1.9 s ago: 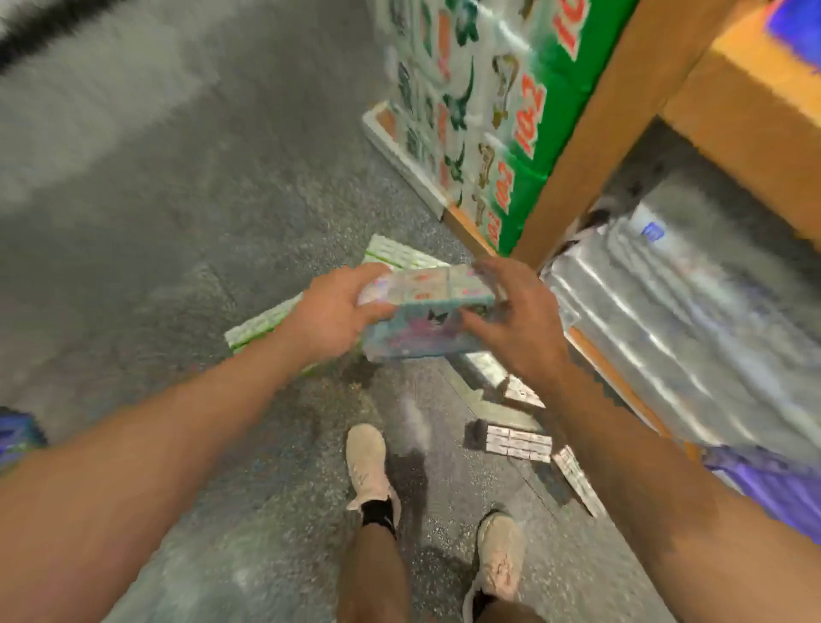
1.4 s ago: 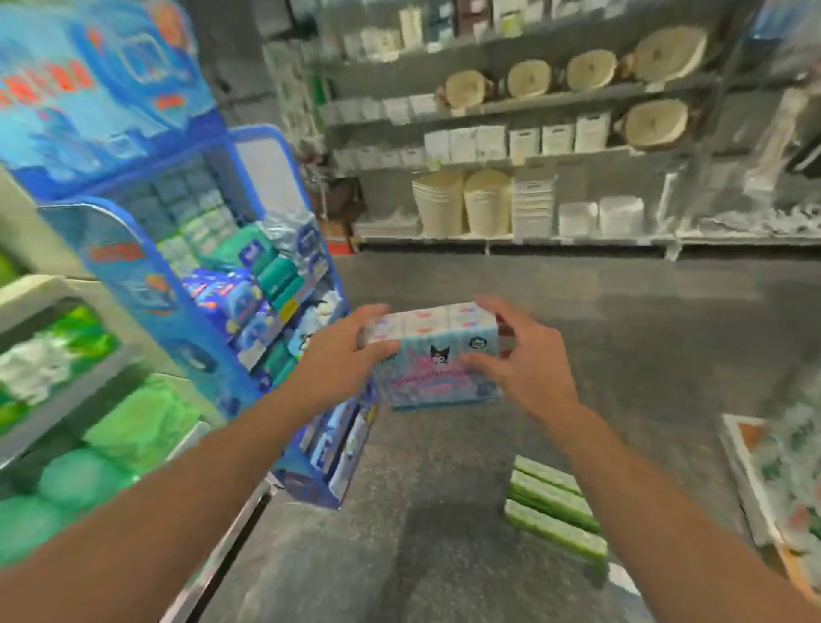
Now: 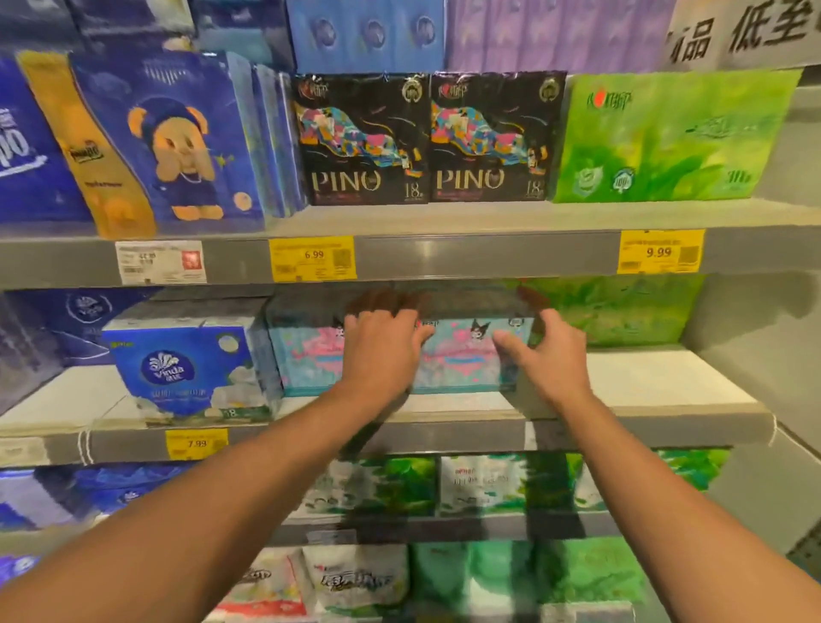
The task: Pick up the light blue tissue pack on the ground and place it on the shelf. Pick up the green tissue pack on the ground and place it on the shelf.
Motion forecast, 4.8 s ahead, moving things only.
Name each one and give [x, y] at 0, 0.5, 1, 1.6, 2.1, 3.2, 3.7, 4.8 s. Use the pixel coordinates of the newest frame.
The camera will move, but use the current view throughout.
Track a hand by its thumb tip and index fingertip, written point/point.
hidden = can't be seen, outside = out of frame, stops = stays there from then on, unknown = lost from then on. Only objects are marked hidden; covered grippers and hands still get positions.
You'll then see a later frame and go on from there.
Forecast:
left hand: [428, 323]/[407, 327] [419, 322]/[396, 329] [553, 547]/[570, 490] unknown
right hand: [494, 335]/[517, 315] [477, 329]/[504, 328] [605, 591]/[661, 533] unknown

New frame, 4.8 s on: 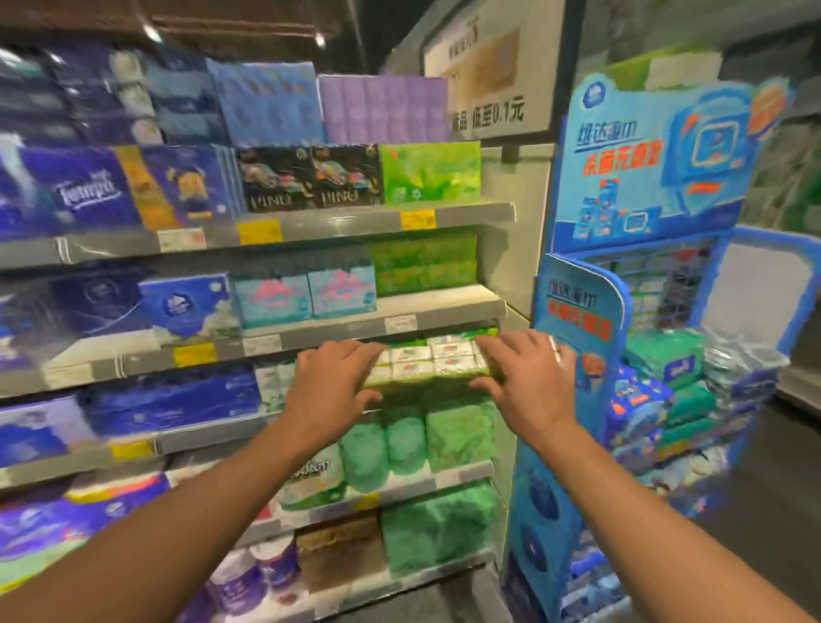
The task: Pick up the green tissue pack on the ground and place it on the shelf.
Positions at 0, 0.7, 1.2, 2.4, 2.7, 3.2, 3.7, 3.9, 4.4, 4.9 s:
green tissue pack: [430, 362] [437, 280] [422, 294] [457, 284] stops
left hand: [383, 394]/[382, 342] [401, 276]/[411, 261] [396, 283]/[400, 273] [562, 427]/[573, 406] outside unknown
right hand: [469, 383]/[480, 345] [465, 271]/[469, 253] [445, 278]/[452, 274] [594, 449]/[617, 432] outside unknown

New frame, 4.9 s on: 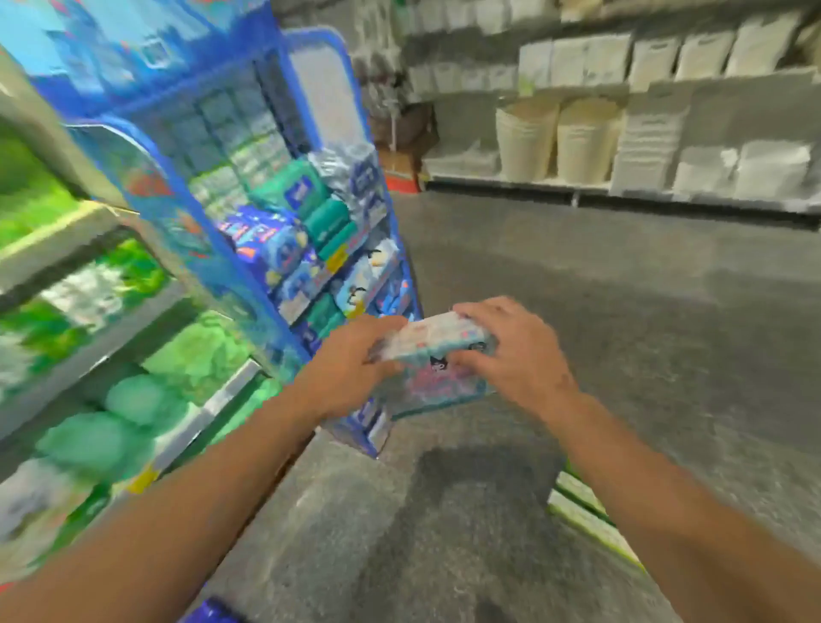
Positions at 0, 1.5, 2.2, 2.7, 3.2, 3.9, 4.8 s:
light blue tissue pack: [434, 362] outside outside outside stops
left hand: [400, 370]/[406, 329] outside outside outside outside/[398, 618] outside outside
right hand: [449, 360]/[455, 311] outside outside outside outside outside outside

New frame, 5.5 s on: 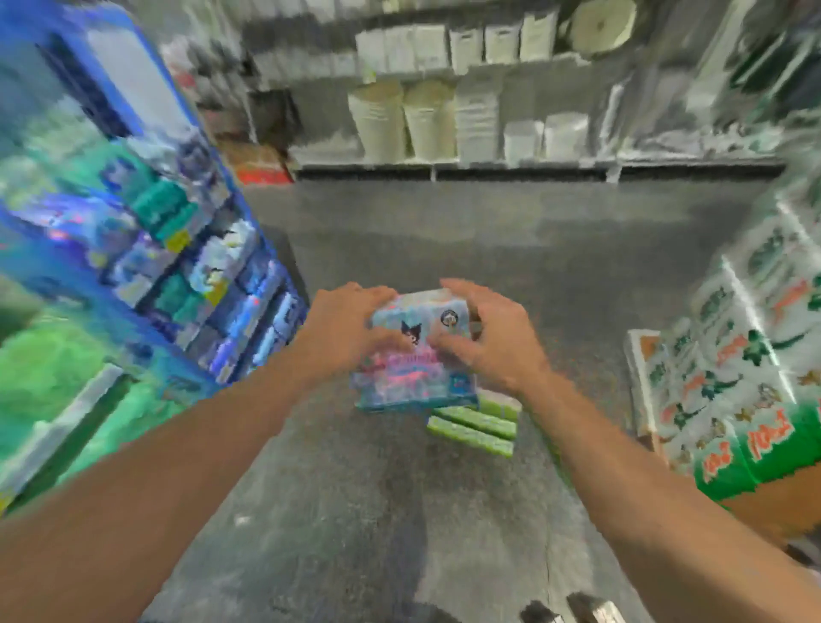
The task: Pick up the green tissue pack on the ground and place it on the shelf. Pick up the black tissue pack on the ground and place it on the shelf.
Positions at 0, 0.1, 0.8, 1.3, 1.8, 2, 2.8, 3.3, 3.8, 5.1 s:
light blue tissue pack: [416, 353] [297, 354] outside outside outside outside outside stops
black PINO tissue pack: outside outside outside outside outside outside outside outside outside [579, 585]
left hand: [420, 342]/[400, 302] [280, 340]/[276, 300] outside outside outside outside outside [75, 550]/[126, 474] outside [542, 552]/[578, 512]
right hand: [434, 339]/[443, 291] [313, 338]/[318, 279] outside outside outside outside outside [112, 560]/[169, 504] outside [608, 599]/[628, 565]

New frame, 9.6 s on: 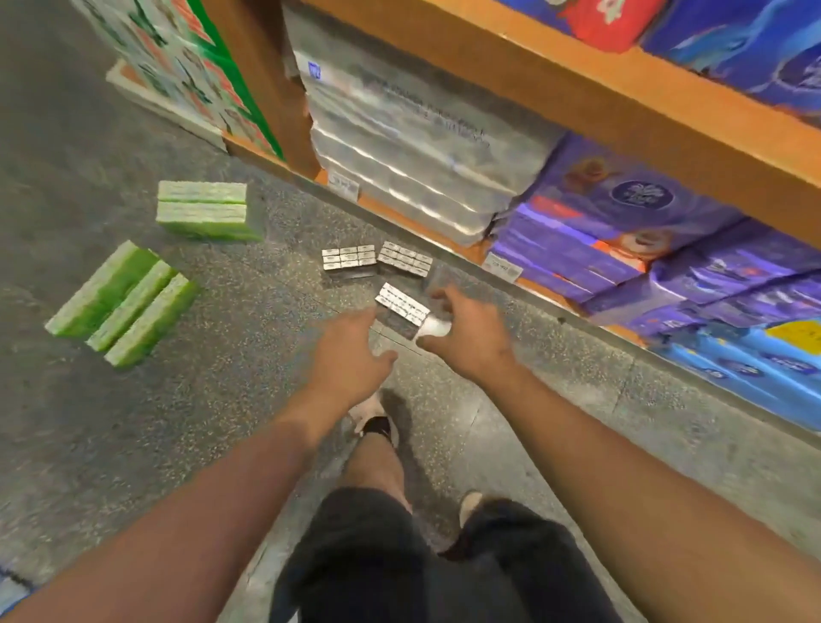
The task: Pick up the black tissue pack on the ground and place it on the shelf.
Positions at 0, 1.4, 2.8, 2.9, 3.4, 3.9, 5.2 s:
black PINO tissue pack: [402, 310] [192, 221] hidden hidden hidden hidden hidden
left hand: [396, 352]/[377, 308] [159, 226]/[96, 186] unknown
right hand: [413, 341]/[431, 296] [222, 229]/[198, 174] unknown

